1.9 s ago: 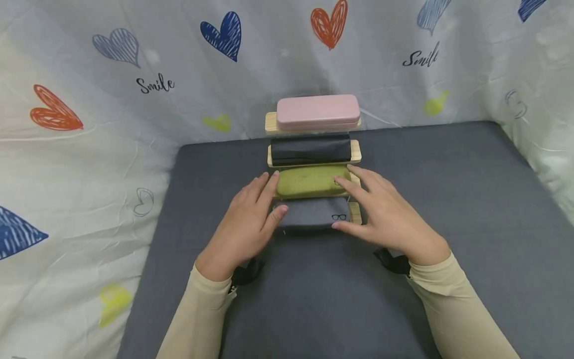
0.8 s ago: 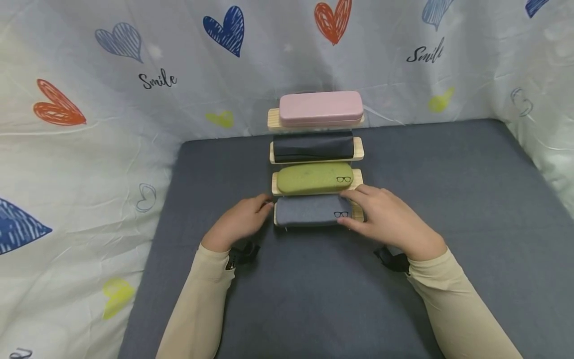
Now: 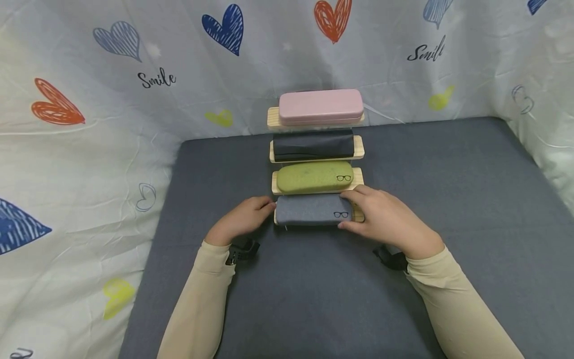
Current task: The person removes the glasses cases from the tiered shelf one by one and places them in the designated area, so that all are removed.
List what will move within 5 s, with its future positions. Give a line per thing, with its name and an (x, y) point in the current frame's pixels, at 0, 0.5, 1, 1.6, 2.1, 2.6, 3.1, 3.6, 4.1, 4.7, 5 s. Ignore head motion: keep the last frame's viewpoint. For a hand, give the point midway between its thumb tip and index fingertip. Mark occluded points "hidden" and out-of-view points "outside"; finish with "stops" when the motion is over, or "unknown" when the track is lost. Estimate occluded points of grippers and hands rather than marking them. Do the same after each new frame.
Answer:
blue-gray glasses case: (314, 209) (314, 212) (313, 212) (315, 214) (315, 221) (316, 224) (329, 213) (357, 196) (387, 174) (415, 150) (421, 148)
right hand: (339, 211) (339, 214) (331, 215) (334, 219) (332, 223) (333, 225) (349, 218) (381, 206) (411, 189) (435, 168) (439, 164)

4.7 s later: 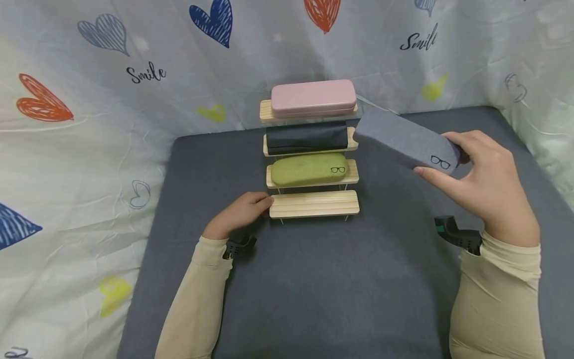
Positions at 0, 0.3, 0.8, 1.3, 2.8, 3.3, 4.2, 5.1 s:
right hand: (428, 158) (432, 154) (428, 149) (428, 144) (418, 151) (418, 150) (425, 152) (420, 140)

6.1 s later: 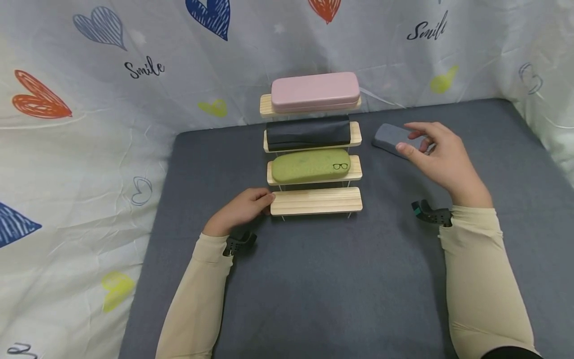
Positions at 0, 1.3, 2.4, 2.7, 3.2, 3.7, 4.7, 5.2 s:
right hand: (401, 135) (370, 155) (344, 168) (345, 168) (340, 167) (332, 167) (339, 170) (333, 168)

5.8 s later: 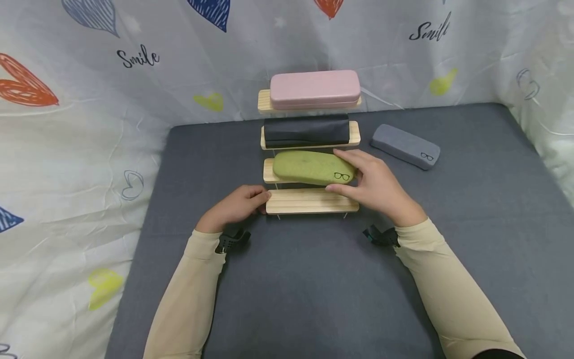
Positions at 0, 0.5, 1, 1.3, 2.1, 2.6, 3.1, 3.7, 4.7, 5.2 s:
green glasses case: (314, 168) (314, 168) (313, 167) (316, 170) (332, 175) (351, 179) (375, 177) (403, 167) (402, 164) (398, 167)
right hand: (329, 169) (330, 169) (327, 168) (332, 171) (350, 177) (370, 185) (396, 184) (423, 175) (416, 169) (412, 168)

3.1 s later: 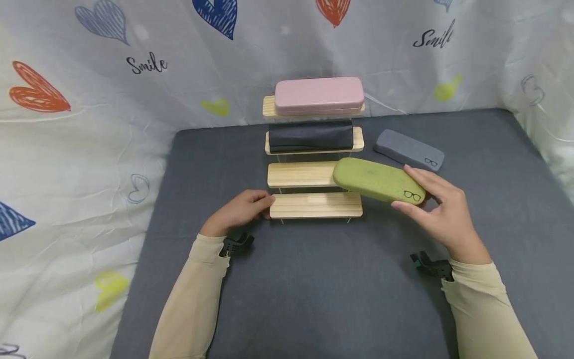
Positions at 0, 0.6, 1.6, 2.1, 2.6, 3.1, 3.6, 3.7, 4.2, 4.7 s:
green glasses case: (378, 182) (406, 175) (402, 168) (399, 171) stops
right hand: (399, 189) (426, 180) (420, 174) (416, 173) stops

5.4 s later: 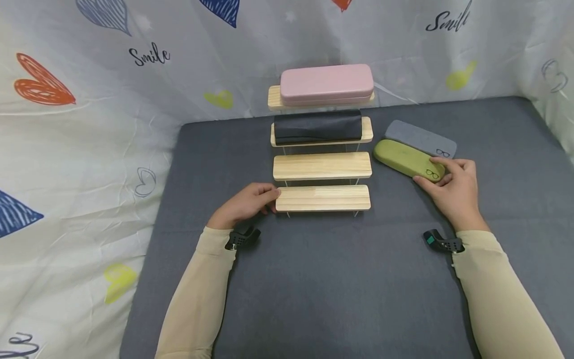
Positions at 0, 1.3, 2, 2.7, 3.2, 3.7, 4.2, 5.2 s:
right hand: (422, 167) (431, 162) (429, 153) (404, 137) (381, 129) (365, 125) (353, 124) (345, 127)

